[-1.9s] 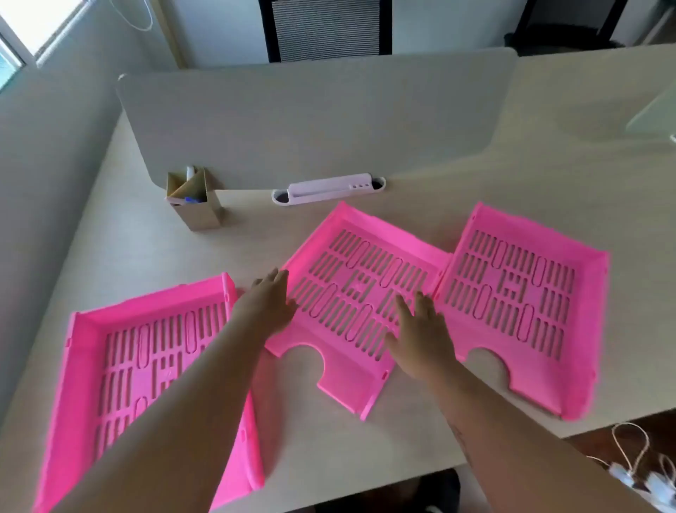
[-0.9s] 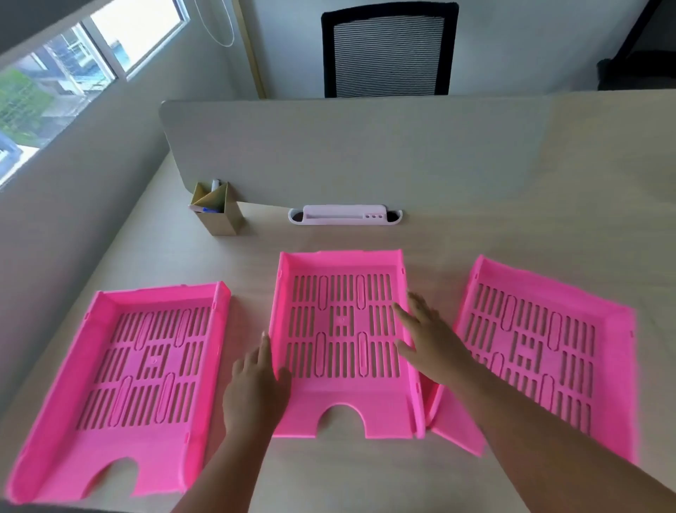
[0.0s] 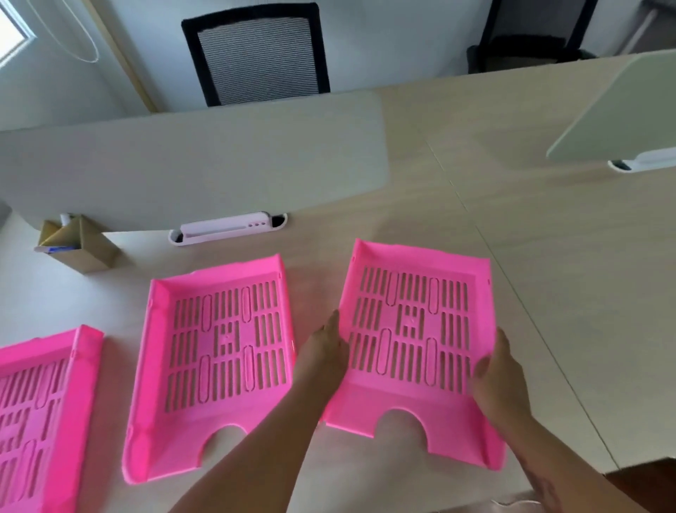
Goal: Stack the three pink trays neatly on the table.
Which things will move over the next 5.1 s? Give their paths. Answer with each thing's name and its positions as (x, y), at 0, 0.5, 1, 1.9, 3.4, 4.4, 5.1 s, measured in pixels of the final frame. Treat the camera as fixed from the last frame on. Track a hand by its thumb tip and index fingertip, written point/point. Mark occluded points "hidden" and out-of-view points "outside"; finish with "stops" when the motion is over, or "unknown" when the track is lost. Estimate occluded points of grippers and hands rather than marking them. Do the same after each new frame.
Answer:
pink plastic letter tray: (26, 423) (26, 423) (26, 423) (26, 423) (56, 427) (223, 311) (224, 313)
pink plastic letter tray: (412, 338) (258, 329) (220, 346) (220, 339) (221, 354) stops
left hand: (342, 330)/(342, 314) (158, 366)/(168, 350) (107, 381)/(122, 358) (122, 373)/(150, 387) outside (52, 404)/(56, 415) (79, 403)/(86, 409)
right hand: (484, 356)/(499, 328) (327, 318)/(327, 288) (282, 335)/(289, 306) (283, 336)/(295, 303) (65, 467)/(80, 438) (276, 344)/(277, 335) (280, 333)/(286, 311)

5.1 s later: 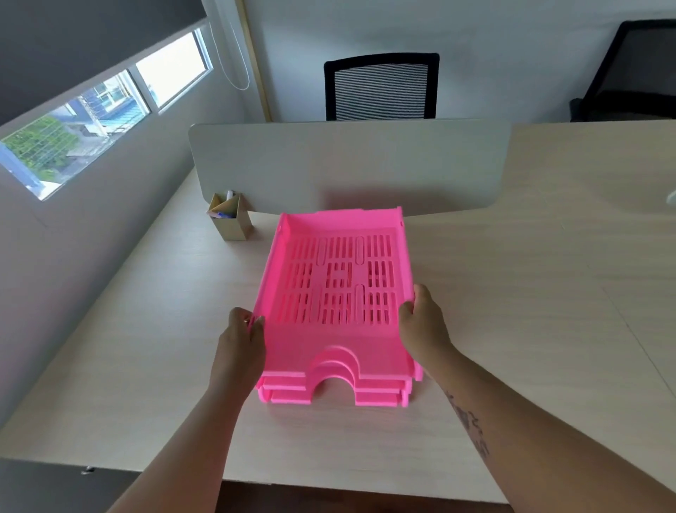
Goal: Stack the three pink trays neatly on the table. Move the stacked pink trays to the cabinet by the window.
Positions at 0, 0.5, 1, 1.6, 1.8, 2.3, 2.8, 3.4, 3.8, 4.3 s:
pink plastic letter tray: (338, 288) (331, 289) (333, 282) (334, 280) (333, 281) (324, 278) (261, 249) outside hidden hidden
pink plastic letter tray: (336, 349) (336, 349) (336, 349) (336, 349) (336, 349) (330, 339) (285, 319) outside hidden hidden
pink plastic letter tray: (337, 326) (337, 326) (337, 326) (337, 326) (337, 326) (332, 311) (281, 284) outside hidden hidden
left hand: (255, 316)/(255, 323) (249, 314)/(250, 320) (259, 317)/(264, 323) (263, 343)/(275, 344) (266, 342)/(272, 334) (250, 332)/(268, 331) (177, 316)/(208, 312) outside unknown
right hand: (408, 299)/(409, 285) (404, 303)/(409, 287) (405, 291)/(411, 274) (405, 339)/(408, 328) (388, 344)/(397, 336) (365, 340)/(379, 336) (326, 300)/(336, 287) outside/(33, 479) unknown

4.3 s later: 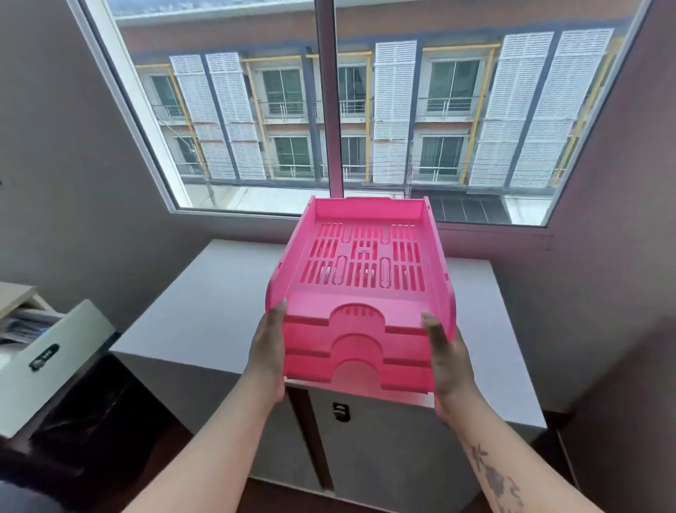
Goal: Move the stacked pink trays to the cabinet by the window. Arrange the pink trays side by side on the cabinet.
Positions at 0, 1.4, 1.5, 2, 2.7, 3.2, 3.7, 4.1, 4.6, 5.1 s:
pink plastic letter tray: (364, 259) (246, 238) (219, 244) (201, 282) (208, 286) stops
pink plastic letter tray: (360, 333) (329, 308) stops
pink plastic letter tray: (362, 299) (346, 278) (346, 278) (346, 278) (346, 278) (338, 279) (352, 267) (439, 282) (479, 308) (456, 317)
left hand: (284, 295)/(303, 299) (151, 264)/(168, 261) (120, 272)/(134, 265) (118, 312)/(128, 302) (184, 260)/(179, 253) (273, 286)/(275, 279) (282, 270)/(289, 270) (369, 279)/(371, 277) (412, 299)/(402, 284) (407, 336)/(382, 304)
right hand: (420, 310)/(413, 297) (301, 265)/(311, 236) (268, 264)/(280, 235) (242, 302)/(255, 271) (270, 244)/(277, 234) (398, 296)/(403, 287) (417, 284)/(413, 277) (525, 312)/(515, 294) (574, 343)/(558, 320) (521, 340)/(538, 312)

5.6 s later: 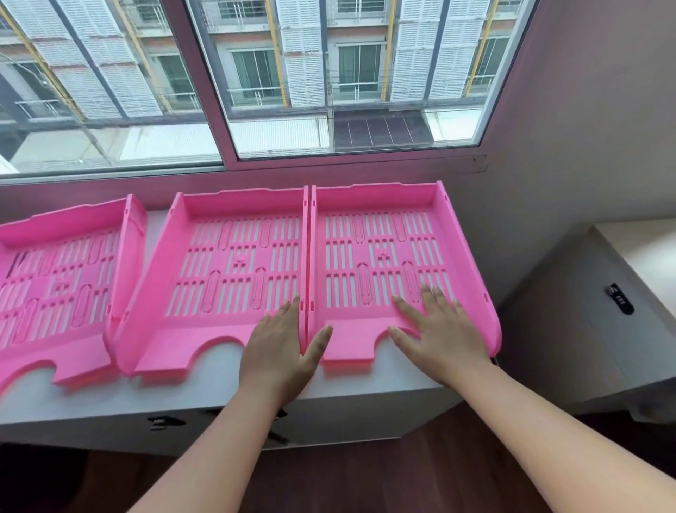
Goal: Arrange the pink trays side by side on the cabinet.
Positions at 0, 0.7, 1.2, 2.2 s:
pink plastic letter tray: (53, 294) (53, 294) (53, 294) (68, 268)
pink plastic letter tray: (235, 273) (232, 257) (218, 262) (201, 259)
pink plastic letter tray: (387, 267) (376, 248) (370, 249) (341, 248)
left hand: (328, 324)/(294, 290) (317, 299)/(290, 275) (252, 297)/(229, 274) (127, 311)/(123, 284)
right hand: (391, 326)/(395, 289) (380, 302)/(383, 268) (338, 284)/(358, 258) (293, 294)/(307, 258)

